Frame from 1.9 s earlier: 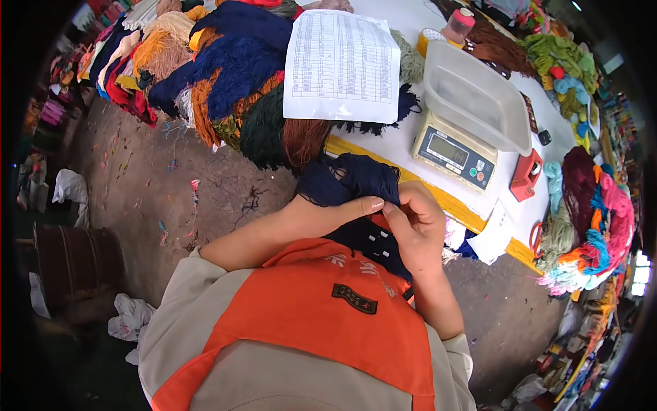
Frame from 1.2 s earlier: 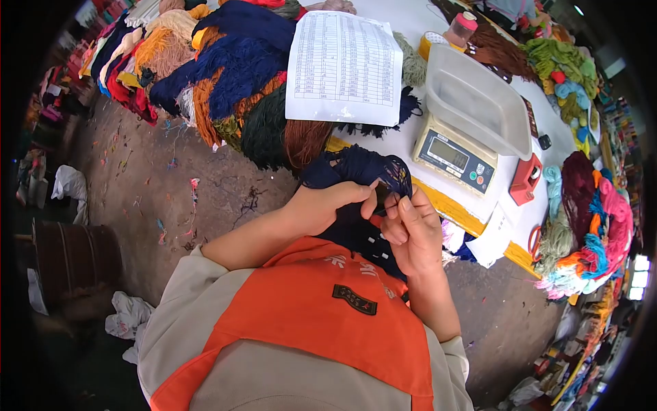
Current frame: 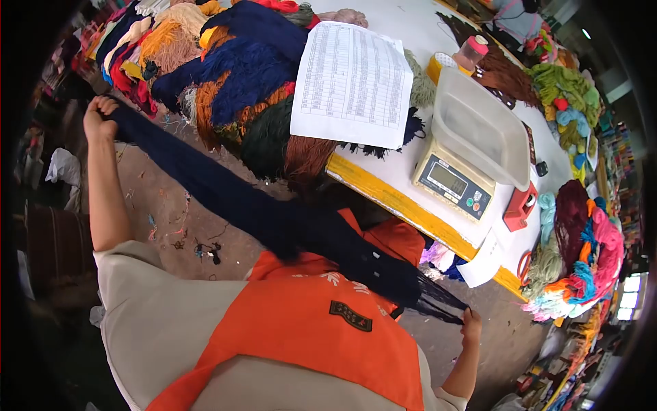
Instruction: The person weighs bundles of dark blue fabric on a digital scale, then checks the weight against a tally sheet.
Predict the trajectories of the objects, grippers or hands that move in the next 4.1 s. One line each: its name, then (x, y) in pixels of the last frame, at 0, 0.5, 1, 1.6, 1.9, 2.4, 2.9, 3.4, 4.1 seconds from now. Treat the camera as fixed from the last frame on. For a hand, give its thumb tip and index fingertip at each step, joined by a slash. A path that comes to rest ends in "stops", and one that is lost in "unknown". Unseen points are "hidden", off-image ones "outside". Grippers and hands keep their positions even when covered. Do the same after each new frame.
large navy yarn hank: (164, 151) (186, 164) (279, 221) (285, 221) (288, 224) (298, 224) (305, 222) (301, 227) (312, 215)
small navy yarn bundle: (431, 296) (493, 276) (554, 84) (483, 130) (483, 130) (483, 130) (483, 130) (483, 130) (512, 308)
left hand: (99, 96)/(97, 103) (162, 121)/(175, 116) (324, 250)/(325, 268) (335, 253)/(332, 271) (342, 260)/(337, 274) (351, 263)/(345, 275) (355, 263)/(347, 277) (347, 263)/(340, 278) (350, 252)/(390, 215)
right hand: (467, 308)/(464, 316) (554, 291)/(547, 280) unknown

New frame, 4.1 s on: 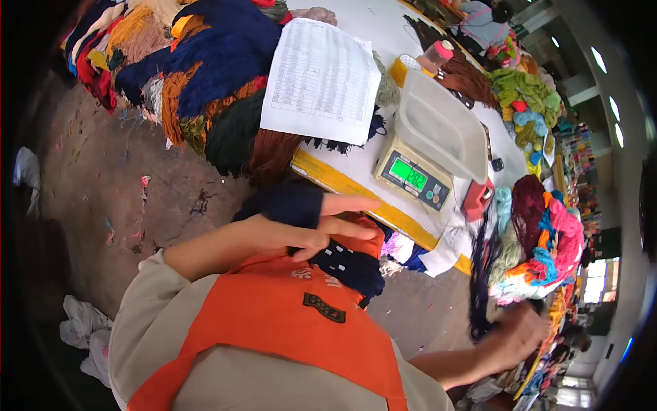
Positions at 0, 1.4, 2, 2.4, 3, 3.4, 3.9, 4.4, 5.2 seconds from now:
large navy yarn hank: (291, 207) (312, 226) (309, 230) (308, 239) (309, 225) (312, 229) (311, 228) (307, 225) (149, 153)
small navy yarn bundle: (480, 288) (368, 273) (365, 275) (362, 272) (364, 272) (366, 264) (365, 261) (364, 258) hidden
small white label: hidden (440, 235) (358, 242) (357, 246) (353, 250) (357, 243) hidden hidden hidden
left hand: (331, 241)/(365, 206) (351, 249)/(364, 236) (350, 254)/(371, 223) (349, 253)/(359, 244) (350, 252)/(334, 268) (354, 247)/(343, 257) (356, 255)/(352, 249) (351, 254)/(348, 249) (175, 132)/(182, 135)
right hand: (519, 311)/(527, 308) (444, 241)/(446, 240) (365, 239)/(365, 223) (364, 245)/(369, 229) (355, 256)/(361, 249) (357, 251)/(364, 238) (357, 252)/(364, 231) (356, 252)/(361, 230) (397, 291)/(403, 280)

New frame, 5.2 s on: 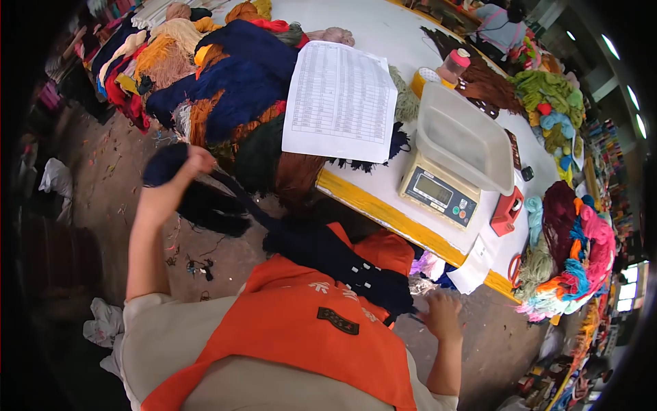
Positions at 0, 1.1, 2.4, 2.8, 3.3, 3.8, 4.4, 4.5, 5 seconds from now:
large navy yarn hank: (177, 175) (340, 226) (167, 150) (323, 187) (345, 187) (346, 187) (346, 188) (346, 188) (340, 183)
small navy yarn bundle: hidden hidden (441, 298) (524, 189) (543, 121) (474, 158) stops
left hand: (199, 156)/(206, 159) (372, 249)/(376, 240) (133, 92)/(139, 86) (376, 188)/(370, 193) (379, 191)/(372, 192) (375, 190)/(371, 192) stops
right hand: (423, 309)/(429, 297) (379, 247)/(380, 241) (489, 291)/(483, 299) unknown

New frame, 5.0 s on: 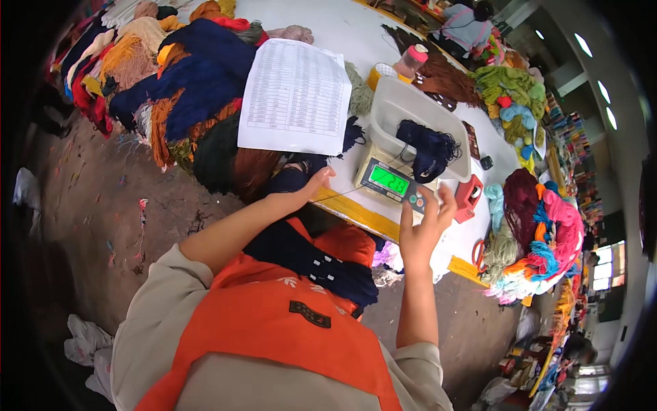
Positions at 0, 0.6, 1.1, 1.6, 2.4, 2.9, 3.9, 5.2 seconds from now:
large navy yarn hank: (296, 177) (286, 199) (291, 200) (272, 200) (211, 250) (251, 240) (287, 249) (314, 252)
small navy yarn bundle: (429, 147) (429, 147) (429, 147) (429, 147) (429, 147) (429, 147) (333, 280) (339, 272)
thin wisp of navy yarn: hidden (332, 197) (338, 198) (306, 218) (422, 139) (384, 158) hidden hidden
left hand: (328, 180)/(327, 182) (317, 197)/(342, 198) (326, 201)/(346, 198) (292, 196)/(302, 219) (196, 270)/(193, 277) (266, 259)/(259, 272) (346, 277)/(351, 260) (339, 279)/(353, 274)
right hand: (410, 206)/(421, 190) (336, 209)/(332, 205) (344, 208)/(339, 203) (306, 242)/(303, 249) (509, 93)/(501, 104) (432, 200)/(440, 184) (326, 276)/(329, 267) (445, 238)/(447, 236)

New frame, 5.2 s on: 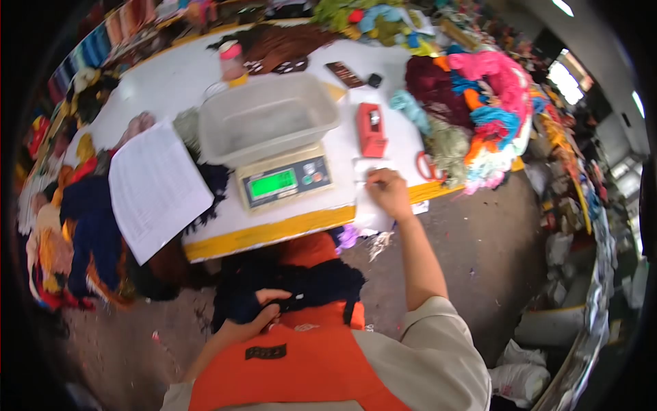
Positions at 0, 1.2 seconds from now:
small white label: (364, 183) (269, 293)
left hand: (277, 309)/(288, 296) (263, 309)/(279, 278)
right hand: (371, 186)/(372, 182) (275, 290)/(266, 259)

